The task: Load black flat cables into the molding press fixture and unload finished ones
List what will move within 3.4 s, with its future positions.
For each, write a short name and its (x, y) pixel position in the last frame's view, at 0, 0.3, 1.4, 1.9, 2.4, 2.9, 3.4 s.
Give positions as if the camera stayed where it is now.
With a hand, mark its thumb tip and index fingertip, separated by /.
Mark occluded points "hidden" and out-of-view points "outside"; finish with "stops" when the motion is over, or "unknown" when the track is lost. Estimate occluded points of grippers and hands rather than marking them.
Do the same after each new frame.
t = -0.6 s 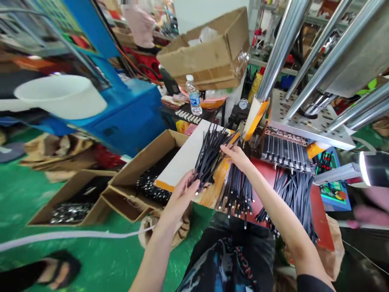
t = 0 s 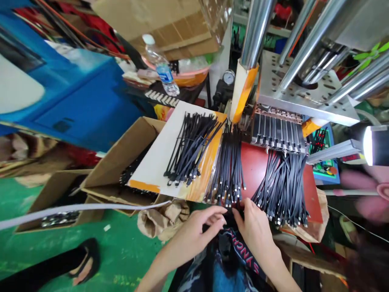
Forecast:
pair of black flat cables: hidden (236, 220) (278, 227) (268, 193) (271, 188) (267, 183) (266, 142)
left hand: (223, 220)/(228, 213) (237, 226)/(238, 213) (276, 246)/(270, 270) (279, 181)/(279, 185) (289, 183)/(282, 190) (281, 169)/(277, 174) (260, 117)/(259, 117)
right hand: (237, 208)/(238, 211) (240, 234)/(239, 233) (274, 262)/(258, 239) (259, 203)/(247, 203) (266, 192)/(264, 205) (261, 180)/(265, 196) (266, 142)/(271, 155)

